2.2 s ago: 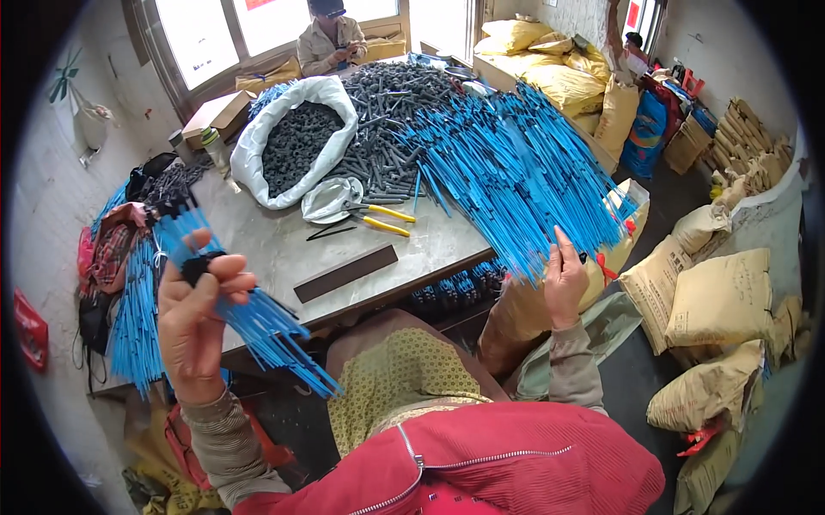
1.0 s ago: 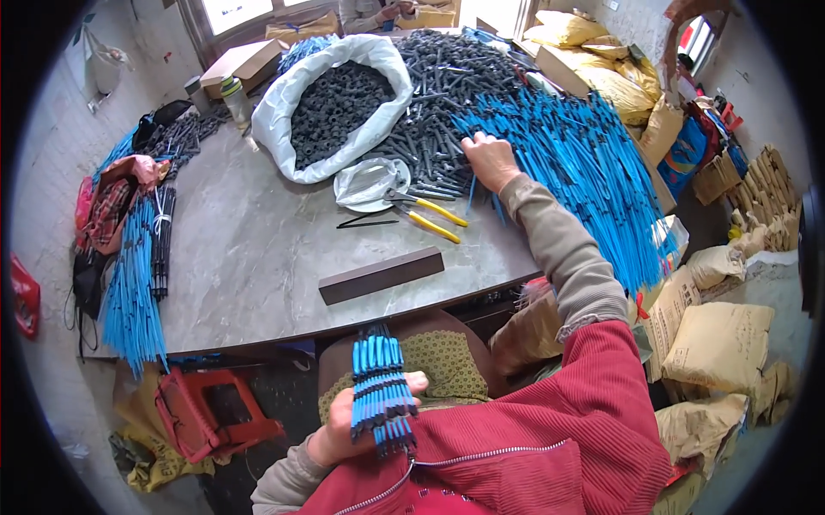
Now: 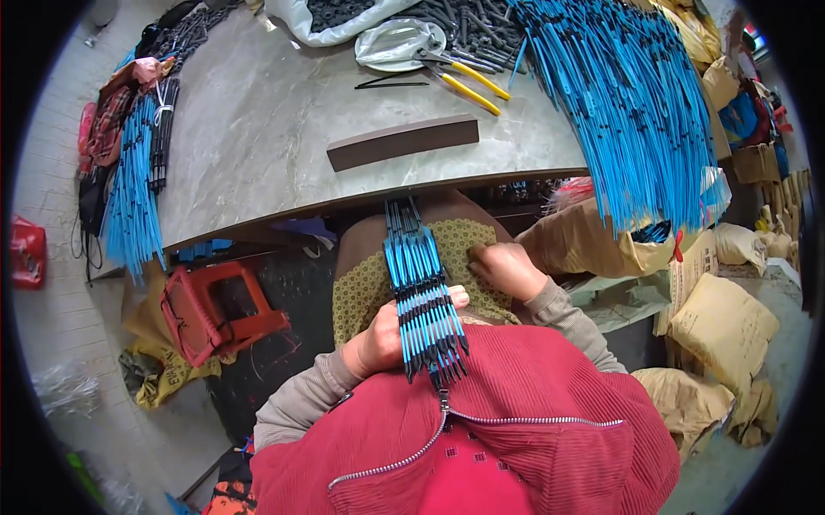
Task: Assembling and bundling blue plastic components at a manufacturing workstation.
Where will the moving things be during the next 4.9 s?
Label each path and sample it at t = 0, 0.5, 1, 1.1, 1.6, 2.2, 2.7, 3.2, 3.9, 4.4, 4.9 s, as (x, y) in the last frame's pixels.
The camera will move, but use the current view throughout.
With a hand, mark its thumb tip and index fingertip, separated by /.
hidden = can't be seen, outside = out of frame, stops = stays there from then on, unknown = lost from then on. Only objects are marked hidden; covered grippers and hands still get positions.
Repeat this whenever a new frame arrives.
bundle of blue ribs with black tips: (421, 294) (437, 300) (464, 279) (469, 274) (455, 288) (427, 306) (444, 284) (436, 255) (398, 158) (402, 145) (399, 147)
left hand: (445, 336)/(455, 319) (459, 346)/(476, 327) (481, 319)/(503, 299) (485, 313)/(509, 294) (465, 334)/(489, 318) (438, 356)/(463, 342) (456, 334)/(478, 318) (457, 294)/(475, 274) (418, 152)/(431, 142) stops
right hand: (473, 268)/(474, 258) (455, 235)/(449, 225) (444, 211)/(442, 230) (446, 208)/(445, 229) (424, 213)/(430, 235) (363, 257)/(391, 255) (387, 214)/(408, 219) (369, 165)/(397, 169) (368, 109)/(388, 109) (398, 45)/(403, 41) (409, 43)/(410, 39)

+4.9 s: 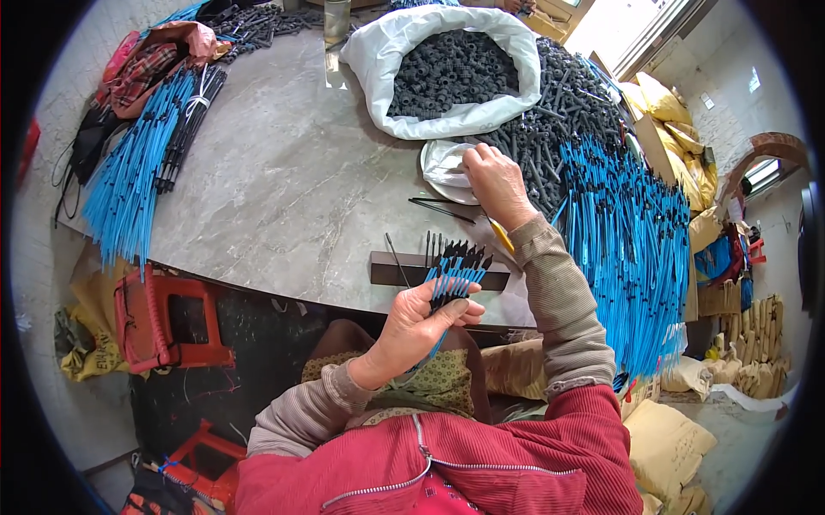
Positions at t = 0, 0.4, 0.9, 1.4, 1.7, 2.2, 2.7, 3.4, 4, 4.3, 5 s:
bundle of blue ribs with black tips: (447, 291) (441, 292) (433, 294) (426, 297) (424, 297) (432, 298) (441, 300) stops
thin metal wire: hidden hidden hidden hidden hidden (480, 229) (487, 277) (487, 277) (484, 277) stops
right hand: (469, 169)/(472, 165) (465, 167)/(465, 162) (485, 205)/(488, 199) (437, 233)/(439, 226) (438, 239)/(440, 233) (489, 231)/(494, 229) (503, 284)/(502, 276) (508, 286)/(508, 280) (500, 289)/(486, 271) (489, 287)/(475, 268) (489, 289)/(477, 271)

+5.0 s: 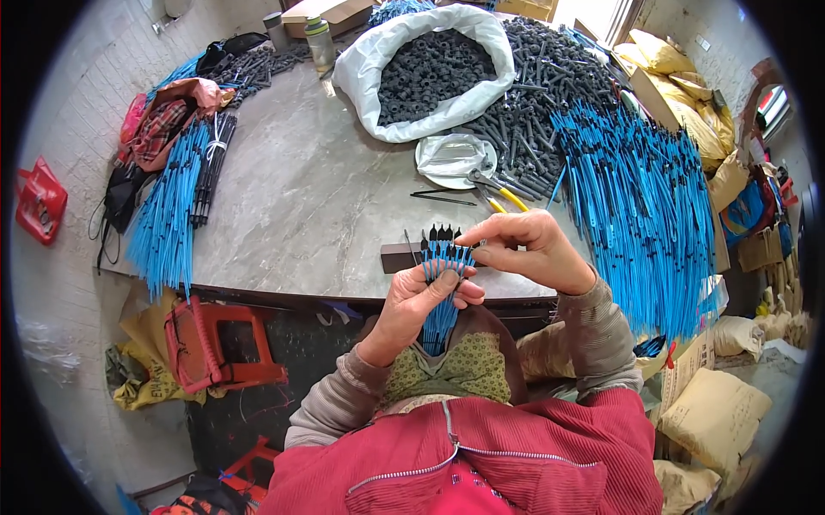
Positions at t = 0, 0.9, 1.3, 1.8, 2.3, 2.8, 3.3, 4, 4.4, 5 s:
thin metal wire: (464, 247) (457, 255) (454, 256) (451, 260) (453, 266) (460, 252) (468, 262) (464, 257) (450, 258) (446, 265)
left hand: (451, 272)/(471, 271) (450, 273)/(475, 278) (446, 274)/(474, 280) (439, 273)/(472, 285) (414, 258)/(471, 281) (421, 253)/(470, 285) (471, 302)/(480, 288) (466, 298)/(477, 285) (454, 284)/(473, 284) (452, 284)/(473, 288)
right hand: (476, 257)/(460, 241) (471, 267)/(459, 250) (464, 272)/(450, 252) (462, 275)/(448, 256) (453, 282)/(439, 263) (485, 262)/(494, 252) (464, 166)/(466, 166) (468, 156)/(462, 153) (487, 194)/(488, 193) (503, 261)/(498, 255)

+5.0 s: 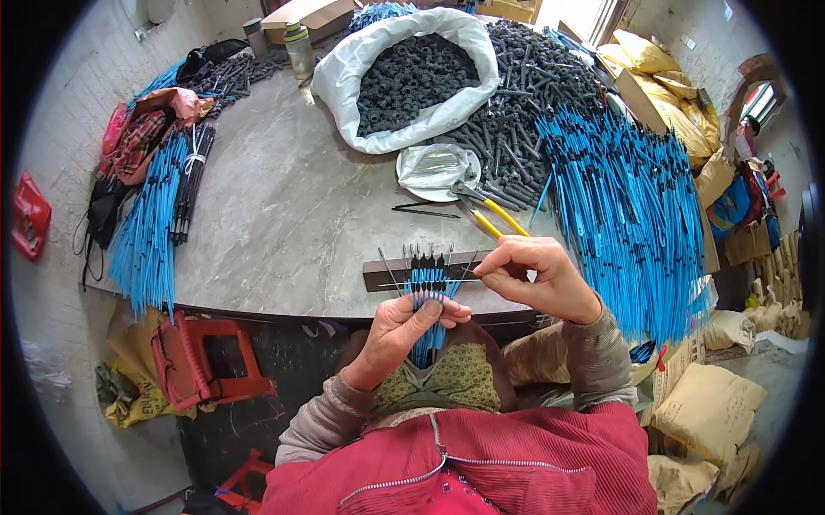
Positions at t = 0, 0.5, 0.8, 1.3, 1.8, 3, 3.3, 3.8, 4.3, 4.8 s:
bundle of blue ribs with black tips: (428, 297) (430, 298) (431, 299) (433, 302) (433, 300) (450, 309) (444, 302) (438, 299) (435, 299) (444, 294)
right hand: (489, 279)/(484, 274) (481, 280)/(478, 275) (477, 283)/(474, 273) (476, 277)/(457, 261) (472, 276)/(454, 261) (467, 285)/(452, 271) (476, 285)/(461, 268) (468, 279)/(454, 263) (463, 277)/(449, 258) (471, 277)/(457, 259)

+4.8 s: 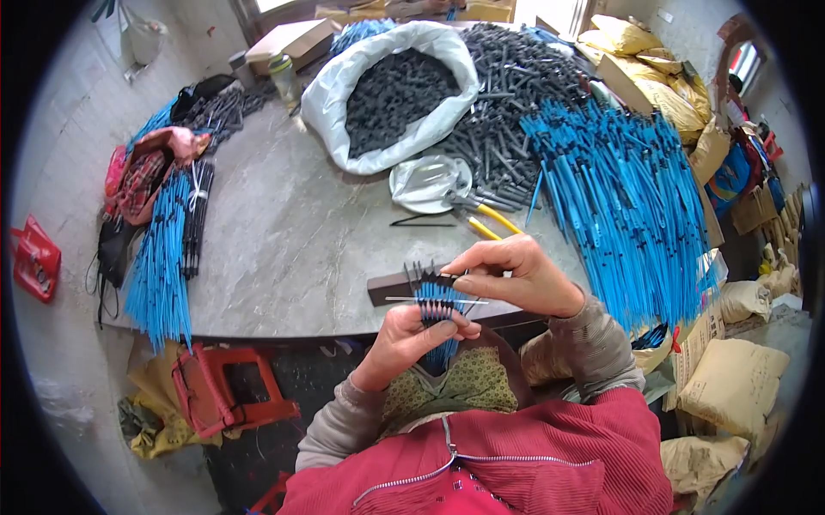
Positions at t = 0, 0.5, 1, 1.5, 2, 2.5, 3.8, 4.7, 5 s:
bundle of blue ribs with black tips: (437, 308) (439, 329) (430, 316) stops
thin metal wire: (455, 276) (448, 278) (441, 280) (438, 277) (439, 278) (439, 279) (417, 290) (423, 272) (426, 270)
left hand: (448, 324)/(464, 326) (436, 326)/(451, 331) (446, 329)/(461, 327) (447, 331)/(461, 325) (449, 332)/(462, 325) (452, 335)/(464, 329) (401, 290)/(463, 331) (396, 304)/(424, 304) (402, 282)/(423, 267)
right hand: (459, 288)/(444, 273) (442, 294)/(433, 287) (448, 293)/(436, 280) (445, 286)/(432, 273) (443, 287)/(432, 274) (441, 290)/(429, 275) (442, 302)/(428, 286) (428, 283)/(427, 273) (427, 283)/(426, 273)

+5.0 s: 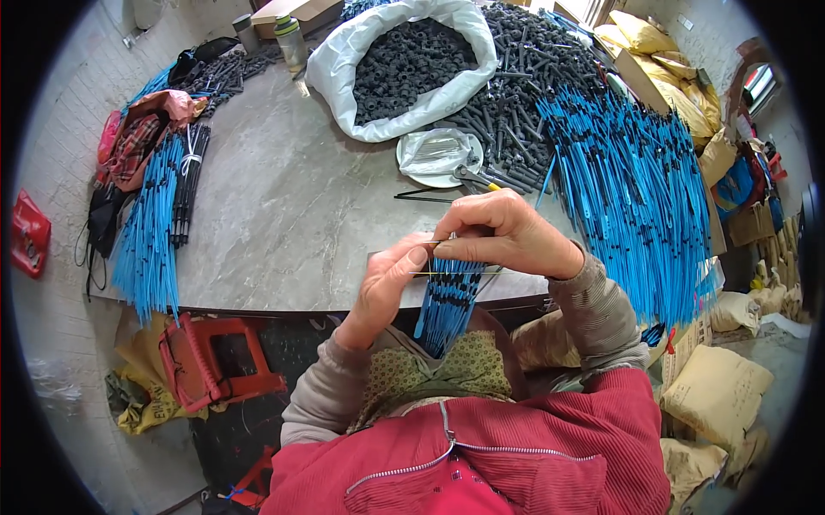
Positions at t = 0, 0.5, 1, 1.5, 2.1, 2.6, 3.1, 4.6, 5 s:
thin metal wire: (456, 273) (454, 264) (454, 263) (427, 271) (436, 271) (442, 270) (456, 305) (472, 284) (472, 282)
thin metal wire: (445, 242) (449, 240) (454, 242) hidden hidden (430, 266) (451, 293) (461, 281) (461, 279)
left hand: (416, 252)/(439, 238) (424, 237)/(477, 257) (421, 236)/(472, 261) (419, 240)/(468, 259) (461, 304)/(466, 290) (460, 309)/(461, 298) (468, 324)/(468, 308) (461, 323)/(459, 309) (460, 322)/(458, 308)
right hand: (446, 256)/(445, 245) (464, 247)/(466, 237) (481, 239)/(488, 239) (437, 294)/(461, 255) (432, 268)/(448, 253) (490, 284)/(487, 275) (462, 252)/(458, 245) (433, 163)/(444, 162) (441, 154)/(443, 152)

